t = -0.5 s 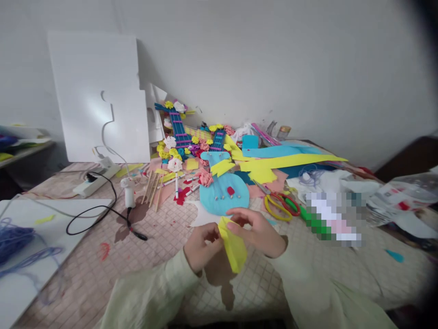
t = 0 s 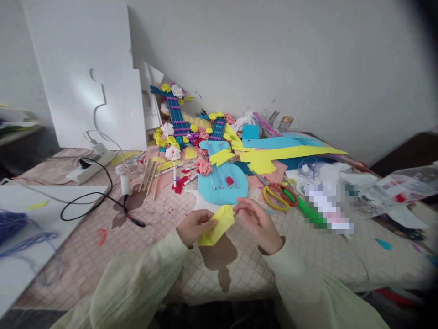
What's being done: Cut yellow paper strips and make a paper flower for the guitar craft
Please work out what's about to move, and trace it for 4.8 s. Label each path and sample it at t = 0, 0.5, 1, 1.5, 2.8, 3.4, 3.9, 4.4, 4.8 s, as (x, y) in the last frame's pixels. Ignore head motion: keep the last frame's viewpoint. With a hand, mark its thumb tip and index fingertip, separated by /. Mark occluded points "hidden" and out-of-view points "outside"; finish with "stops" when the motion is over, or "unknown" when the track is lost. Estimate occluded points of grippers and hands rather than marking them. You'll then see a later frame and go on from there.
left hand: (221, 222)/(219, 226) (204, 219)/(207, 215) (201, 239)/(207, 236) (204, 237)/(207, 237) (204, 233)/(202, 238) (205, 233)/(201, 238) (203, 233)/(199, 236) stops
right hand: (239, 212)/(234, 204) (237, 229)/(230, 232) (236, 234)/(232, 236) (234, 236)/(233, 237) (232, 232)/(237, 239) (232, 233)/(237, 240) (232, 232)/(236, 236) (216, 241)/(206, 237) (228, 239)/(219, 239)

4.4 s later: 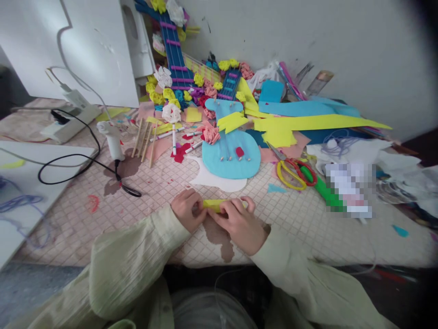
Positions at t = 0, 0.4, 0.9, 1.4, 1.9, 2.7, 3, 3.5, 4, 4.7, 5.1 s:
folded yellow paper strip: (215, 205) (219, 206) (223, 206) (221, 204) (221, 201) (231, 192) (236, 179) (232, 149) (241, 149) (233, 160) (234, 164)
left hand: (203, 208)/(199, 211) (203, 208)/(198, 212) (204, 209)/(213, 200) (207, 208)/(215, 204) (207, 204)/(213, 199) (224, 192)/(225, 201) (227, 185)/(227, 189) (221, 162)/(222, 165) (232, 162)/(231, 161) (229, 172)/(229, 175) (233, 177)/(231, 182)
right hand: (220, 217)/(208, 212) (233, 215)/(223, 214) (251, 218)/(238, 215) (235, 206)/(229, 206) (234, 202)/(230, 200) (244, 192)/(243, 192) (249, 176)/(243, 180) (226, 155)/(221, 160) (239, 149)/(232, 153) (244, 149)/(239, 155) (244, 148)/(241, 155)

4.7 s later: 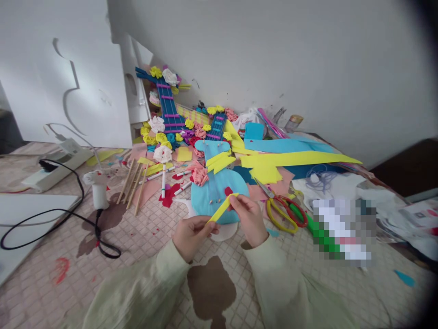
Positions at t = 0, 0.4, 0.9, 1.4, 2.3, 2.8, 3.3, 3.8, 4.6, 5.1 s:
folded yellow paper strip: (222, 209) (223, 213) (216, 224) (221, 211) (241, 199) (238, 203) (226, 210) (220, 213) (216, 222) (217, 223)
folded yellow paper strip: (217, 160) (217, 160) (217, 160) (217, 160) (220, 159) (222, 155) (220, 202) (216, 208) (216, 219) hidden
left hand: (217, 223)/(219, 225) (222, 229)/(221, 232) (223, 230)/(224, 233) (220, 225)/(221, 231) (215, 163)/(212, 157) (217, 161)/(216, 165) (217, 212)/(214, 207) (212, 215)/(210, 216) (216, 219)/(213, 217) (217, 225)/(214, 219)
right hand: (231, 198)/(227, 203) (231, 197)/(229, 202) (221, 205)/(221, 213) (227, 201)/(225, 207) (250, 189)/(249, 197) (246, 192)/(243, 199) (230, 201)/(229, 206) (225, 204)/(223, 210) (219, 210)/(215, 215) (217, 211)/(216, 217)

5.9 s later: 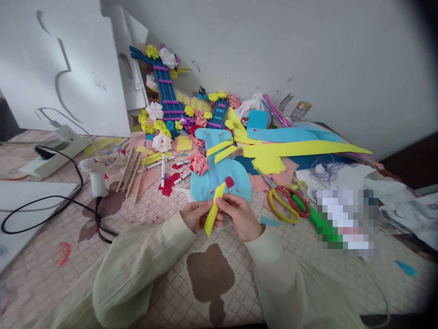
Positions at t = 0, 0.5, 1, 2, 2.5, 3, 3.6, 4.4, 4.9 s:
folded yellow paper strip: (214, 209) (213, 212) (216, 204) (213, 200) (219, 196) (233, 189) (254, 176) (239, 206) (225, 208)
folded yellow paper strip: (225, 154) (225, 154) (225, 154) (225, 154) (225, 154) (225, 154) (232, 150) (232, 184) (222, 200)
left hand: (217, 200)/(219, 211) (215, 199)/(219, 213) (218, 205)/(217, 211) (211, 204)/(215, 195) (211, 203)/(212, 204) (225, 177)/(224, 180) (229, 150)/(226, 146) (234, 181)/(231, 185) (224, 202)/(221, 202)
right hand: (217, 200)/(216, 206) (215, 202)/(216, 208) (222, 197)/(221, 197) (223, 198)/(221, 193) (225, 196)/(226, 186) (247, 183)/(245, 183) (269, 174)/(266, 176) (249, 202)/(248, 195) (232, 210)/(230, 200)

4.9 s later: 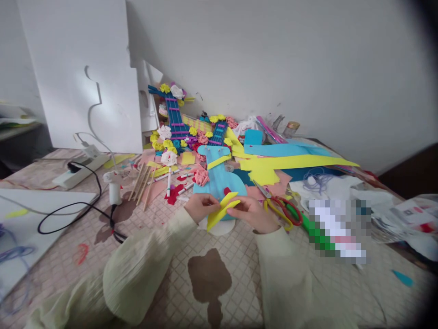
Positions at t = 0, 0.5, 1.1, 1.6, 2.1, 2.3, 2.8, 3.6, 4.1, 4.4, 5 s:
folded yellow paper strip: (222, 213) (219, 213) (219, 213) (218, 213) (218, 211) (218, 210) (221, 206) (221, 203) (222, 202) (220, 198) (216, 194)
left hand: (221, 208)/(219, 208) (219, 212)/(216, 210) (220, 205)/(216, 210) (220, 208)/(216, 211) (222, 212)/(220, 213) (222, 213)/(221, 217) (222, 215)/(220, 215) (215, 212)/(217, 214) (213, 212)/(215, 216) (208, 209)/(210, 214) (204, 205)/(208, 211)
right hand: (228, 213)/(226, 206) (225, 207)/(222, 202) (225, 204)/(227, 190) (225, 205)/(226, 193) (224, 207)/(225, 194) (224, 206)/(225, 195) (225, 204)/(227, 195) (229, 198)/(231, 192) (229, 199)/(231, 193) (236, 191)/(233, 190) (220, 161)/(215, 159)

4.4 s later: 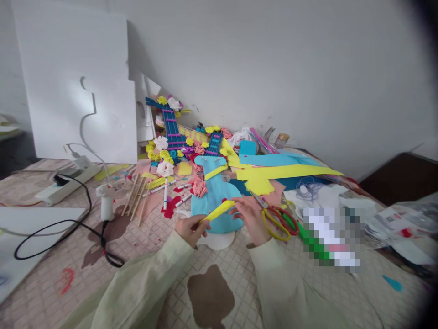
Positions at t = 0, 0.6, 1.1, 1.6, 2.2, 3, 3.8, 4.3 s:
folded yellow paper strip: (220, 210) (216, 207) (210, 197) (218, 205) (220, 209) (211, 202) (214, 209) (219, 211)
folded yellow paper strip: (216, 172) (211, 174) (215, 177) (207, 205) (213, 215) (221, 209) (225, 208) (225, 208)
left hand: (208, 222)/(210, 228) (204, 219)/(208, 224) (196, 211)/(200, 208) (200, 222)/(206, 215) (200, 225)/(207, 219) (196, 220)/(200, 218) (199, 223)/(206, 218) (201, 227)/(208, 220)
right hand: (236, 204)/(233, 202) (218, 172)/(212, 170) (221, 179)/(220, 179) (218, 208)/(213, 208) (218, 215)/(216, 215) (226, 212)/(223, 204) (228, 210)/(233, 198) (228, 210)/(234, 199)

